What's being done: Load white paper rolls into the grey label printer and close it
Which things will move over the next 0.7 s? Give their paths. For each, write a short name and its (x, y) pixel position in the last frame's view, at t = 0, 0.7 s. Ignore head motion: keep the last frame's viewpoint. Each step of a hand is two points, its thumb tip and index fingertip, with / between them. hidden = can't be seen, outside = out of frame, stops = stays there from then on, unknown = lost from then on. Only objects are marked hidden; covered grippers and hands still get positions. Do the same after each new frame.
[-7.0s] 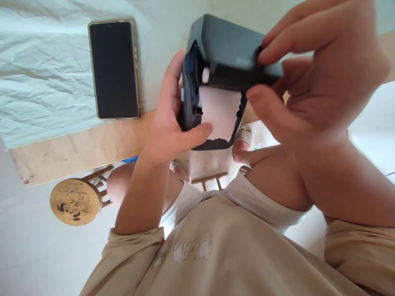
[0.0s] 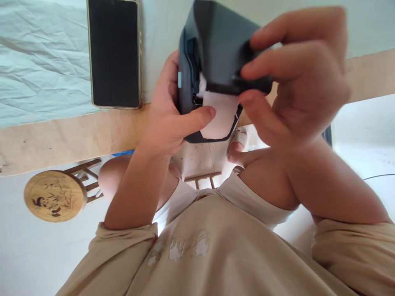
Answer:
thick white paper roll with narrow core: (217, 103) (218, 125)
right hand: (251, 99)/(233, 76) (232, 109)/(235, 30)

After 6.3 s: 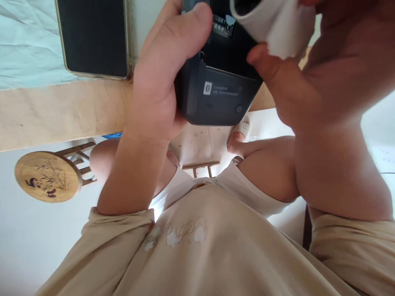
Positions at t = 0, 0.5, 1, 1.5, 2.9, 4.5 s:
grey label printer: (222, 62) (226, 42) (230, 32) (233, 33) (233, 43) (230, 52)
thin white paper roll with wide black core: hidden (239, 38) (238, 48) (240, 51) (229, 99) (230, 95)
left hand: (161, 11)/(193, 34) (206, 5)/(222, 1) (226, 89)/(216, 0) (229, 80)/(223, 7) (227, 47)/(231, 1) outside

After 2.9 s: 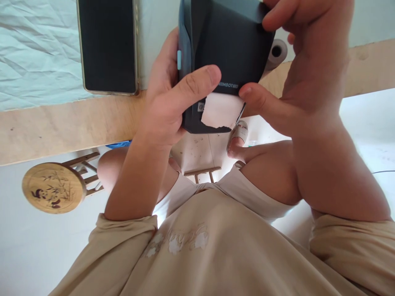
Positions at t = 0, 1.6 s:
left hand: (216, 69)/(218, 37) (170, 34)/(195, 22)

